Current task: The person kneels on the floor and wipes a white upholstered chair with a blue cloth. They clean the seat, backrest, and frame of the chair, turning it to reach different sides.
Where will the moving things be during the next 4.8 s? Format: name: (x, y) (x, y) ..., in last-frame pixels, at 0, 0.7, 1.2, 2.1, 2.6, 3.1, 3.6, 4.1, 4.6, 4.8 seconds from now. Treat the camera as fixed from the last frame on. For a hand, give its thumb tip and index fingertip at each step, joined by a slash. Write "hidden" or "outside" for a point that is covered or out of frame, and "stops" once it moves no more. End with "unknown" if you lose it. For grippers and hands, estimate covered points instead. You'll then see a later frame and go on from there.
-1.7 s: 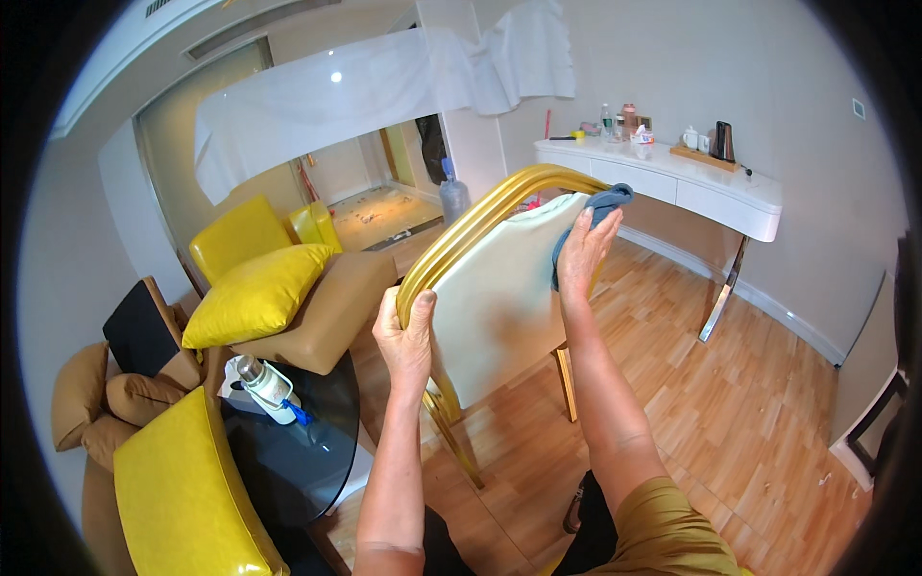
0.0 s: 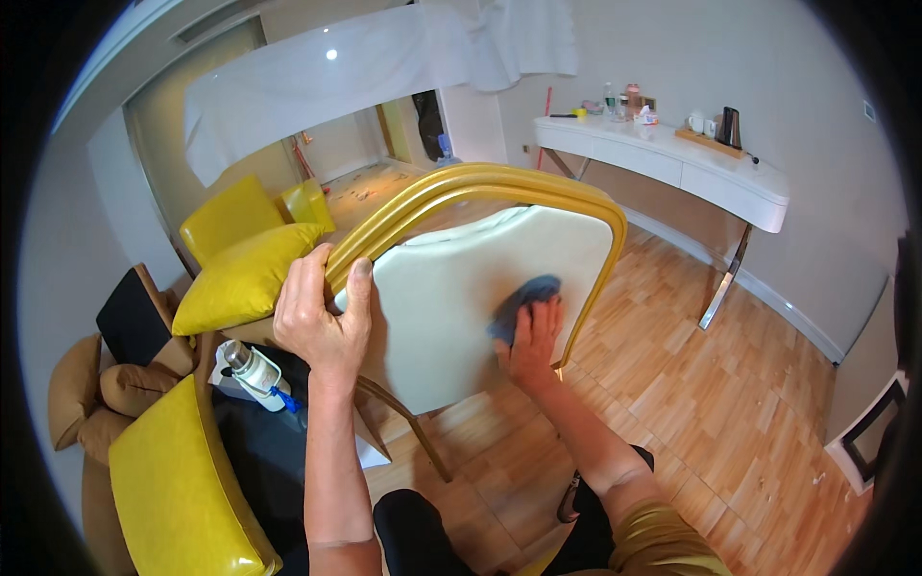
white upholstered chair with gold frame: (475, 317) (457, 330) (445, 332) (446, 317) (461, 315) (474, 311) (479, 302) (507, 294) stops
blue cleaning cloth: (521, 305) (452, 349) (402, 364) (494, 286) (518, 363) (530, 354) (536, 354) (487, 375) (461, 380) (508, 352)
left hand: (365, 259)/(332, 253) (357, 271)/(348, 247) (334, 270)/(345, 257) (358, 299)/(320, 267) (357, 294)/(324, 261) (367, 283)/(331, 253) (393, 270)/(355, 244) (437, 256)/(389, 231) stops
right hand: (503, 329)/(524, 300) (453, 366)/(438, 353) (414, 378)/(387, 366) (455, 318)/(494, 284) (500, 357)/(541, 347) (527, 341)/(561, 338) (558, 333)/(572, 339) (504, 354)/(522, 361) (459, 370)/(492, 362) (512, 339)/(538, 337)

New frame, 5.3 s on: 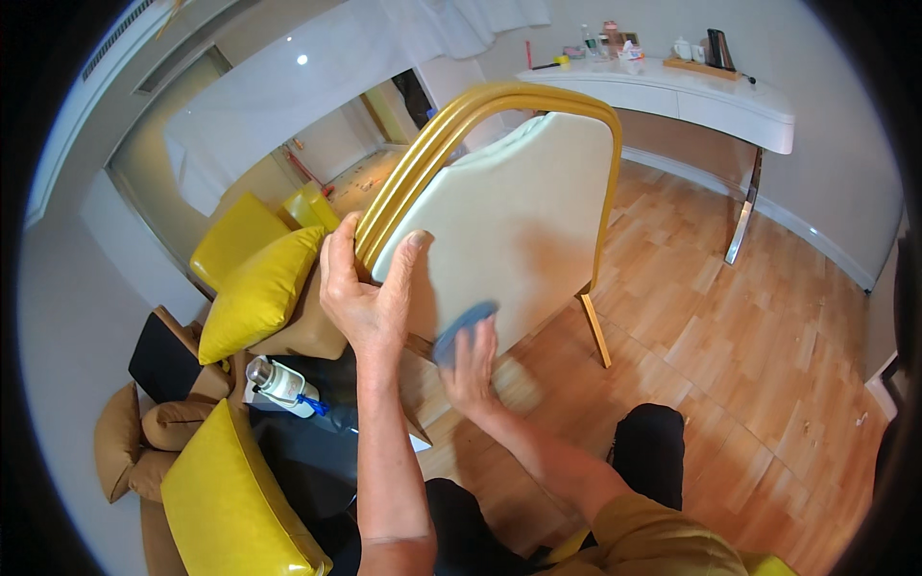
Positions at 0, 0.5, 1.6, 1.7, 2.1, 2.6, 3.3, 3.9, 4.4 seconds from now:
white upholstered chair with gold frame: (501, 252) (498, 255) (486, 268) (490, 270) (490, 266) (537, 293) (489, 298) (474, 285) (463, 303)
blue cleaning cloth: (464, 331) (529, 215) (517, 163) (538, 156) (532, 141) (662, 163) (621, 209) (620, 263) (553, 319)
left hand: (407, 234)/(360, 217) (371, 230)/(364, 216) (389, 225)/(368, 212) (393, 225)/(373, 213) (403, 232)/(379, 214) (461, 300)/(411, 278) (353, 265)/(343, 262) (314, 240)/(317, 229) (304, 227)/(313, 213)
right hand: (449, 349)/(469, 319) (503, 244)/(537, 207) (537, 169)/(513, 136) (566, 160)/(536, 129) (511, 81)/(504, 59) (663, 103)/(654, 121) (598, 153)/(596, 146) (625, 235)/(615, 205) (525, 323)/(552, 254)

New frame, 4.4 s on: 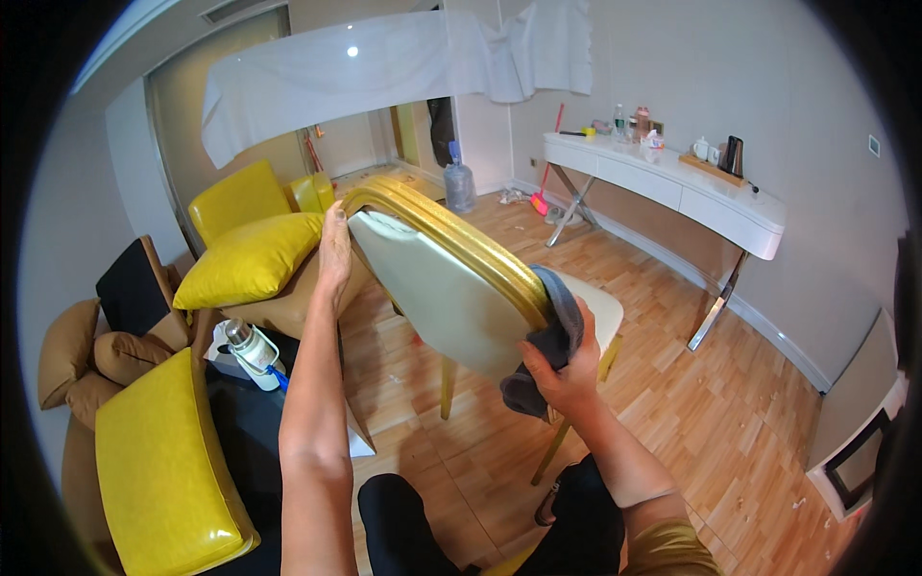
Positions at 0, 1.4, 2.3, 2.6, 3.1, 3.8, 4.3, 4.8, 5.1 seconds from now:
white upholstered chair with gold frame: (468, 317) (427, 341) (402, 351) (403, 351) (409, 341) (405, 351) (407, 353) stops
blue cleaning cloth: (547, 343) (373, 368) (359, 364) (335, 294) (292, 214) (336, 262) (376, 323) (377, 375) (401, 424)
left hand: (341, 209)/(348, 200) (331, 267)/(288, 227) (269, 275)/(245, 242) (268, 263)/(248, 248) (261, 269)/(250, 250) (301, 335)/(291, 327) (328, 361)/(331, 367) (330, 352)/(339, 364) (333, 346)/(338, 354)
right hand: (522, 342)/(560, 292) (370, 390)/(377, 337) (351, 364)/(363, 336) (332, 305)/(340, 272) (287, 240)/(297, 208) (331, 281)/(340, 253) (372, 337)/(382, 316) (370, 391)/(388, 366) (389, 434)/(404, 410)

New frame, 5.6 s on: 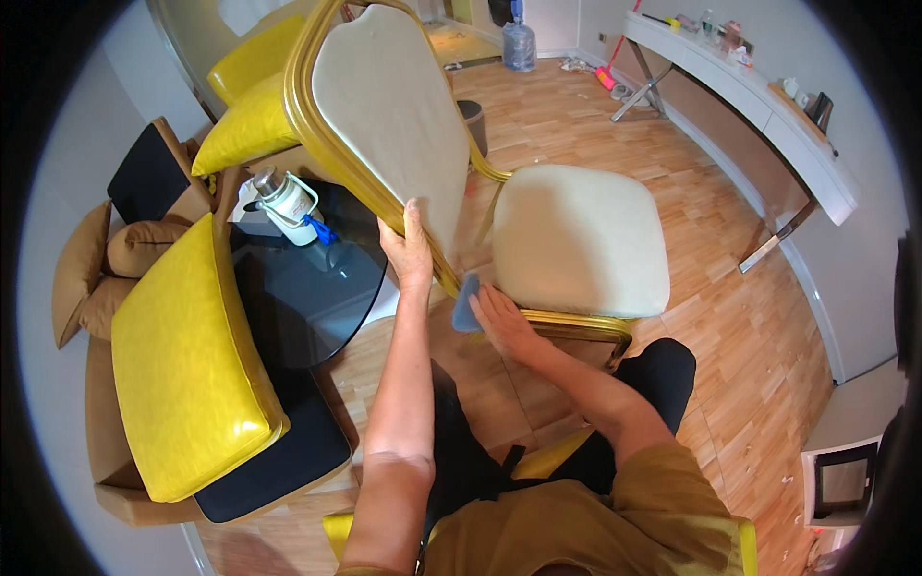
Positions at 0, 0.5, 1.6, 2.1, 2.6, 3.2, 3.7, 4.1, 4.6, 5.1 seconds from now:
white upholstered chair with gold frame: (473, 209) (472, 210) (471, 205) (474, 204) (454, 207) (456, 207) (456, 207) (445, 208) (442, 208) (438, 214)
blue cleaning cloth: (468, 305) (538, 328) (615, 331) (614, 353) (579, 386) (574, 372) (631, 271) (591, 280) (569, 297) (523, 276)
left hand: (410, 198)/(401, 197) (414, 204)/(401, 197) (410, 207)/(395, 198) (414, 237)/(384, 224) (439, 251)/(383, 233) (534, 304)/(529, 273) (538, 306)/(533, 274) (532, 306)/(529, 276) (525, 299)/(513, 270) (493, 290)/(476, 270)
right hand: (489, 319)/(478, 296) (558, 338)/(537, 321) (622, 347)/(623, 330) (619, 335)/(623, 329) (584, 369)/(586, 360) (622, 344)/(600, 331) (619, 286)/(631, 273) (576, 297)/(577, 274) (538, 312)/(532, 291) (493, 297)/(484, 274)

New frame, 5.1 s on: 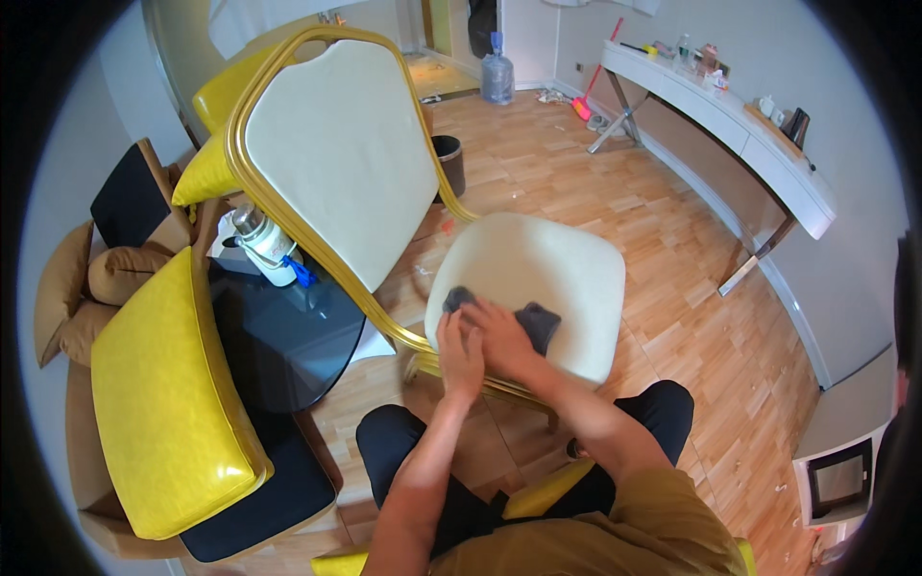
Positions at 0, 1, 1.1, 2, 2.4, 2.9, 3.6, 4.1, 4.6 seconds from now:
white upholstered chair with gold frame: (421, 256) (423, 252) (423, 252) (428, 247) (428, 247) (474, 225) (489, 218) stops
blue cleaning cloth: (507, 317) (513, 300) (517, 295) (591, 250) (603, 256) (632, 286) (595, 324) (611, 339) (593, 294)
left hand: (477, 333)/(459, 312) (497, 340)/(467, 311) (500, 343)/(471, 312) (501, 344)/(473, 313) (501, 342)/(472, 310) (500, 328)/(478, 283) (509, 334)/(488, 297) (525, 344)/(501, 309) (525, 346)/(502, 310)
right hand: (477, 338)/(468, 316) (489, 322)/(480, 302) (494, 316)/(484, 296) (571, 245)/(572, 233) (581, 241)/(586, 235) (617, 269)/(626, 263) (589, 327)/(602, 316) (601, 345)/(612, 337) (571, 273)/(578, 266)

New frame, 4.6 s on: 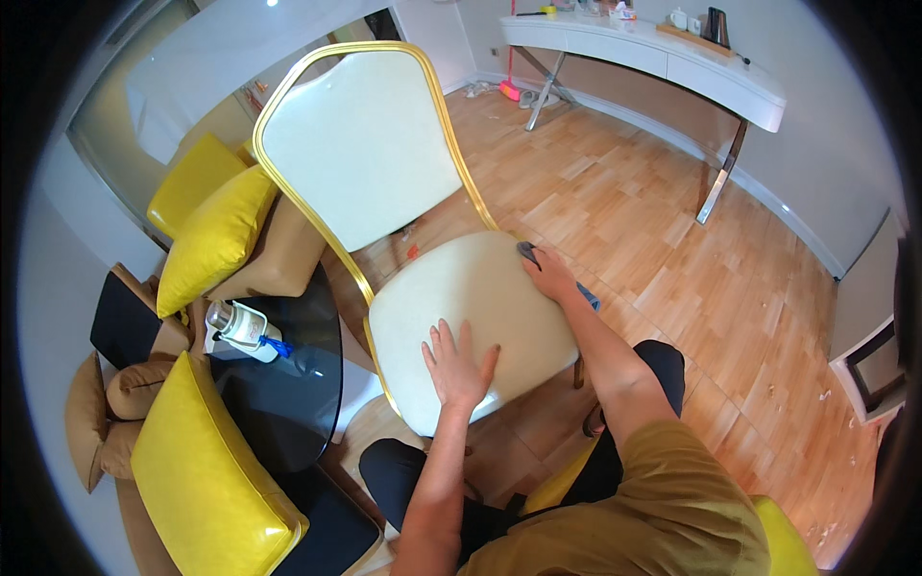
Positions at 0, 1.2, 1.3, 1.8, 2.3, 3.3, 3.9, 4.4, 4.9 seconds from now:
white upholstered chair with gold frame: (421, 238) (426, 233) (423, 234) (440, 229) (478, 218) (473, 211) stops
blue cleaning cloth: (553, 274) (545, 267) (541, 271) (560, 303) (575, 338) (547, 288) (545, 275) stops
left hand: (493, 350)/(461, 323) (482, 378)/(454, 351) (477, 379)/(450, 352) (454, 383)/(437, 350) (421, 357)/(402, 320) (505, 350)/(490, 321) (508, 352)/(492, 323) (510, 349)/(494, 320) (510, 345)/(495, 316)
right hand: (523, 262)/(531, 252) (525, 254)/(530, 256) (523, 258)/(529, 262) (546, 279)/(550, 289) (593, 296)/(586, 299) (546, 304)/(554, 279) (539, 280)/(549, 265) (526, 238)/(532, 242) (537, 282)/(551, 268)

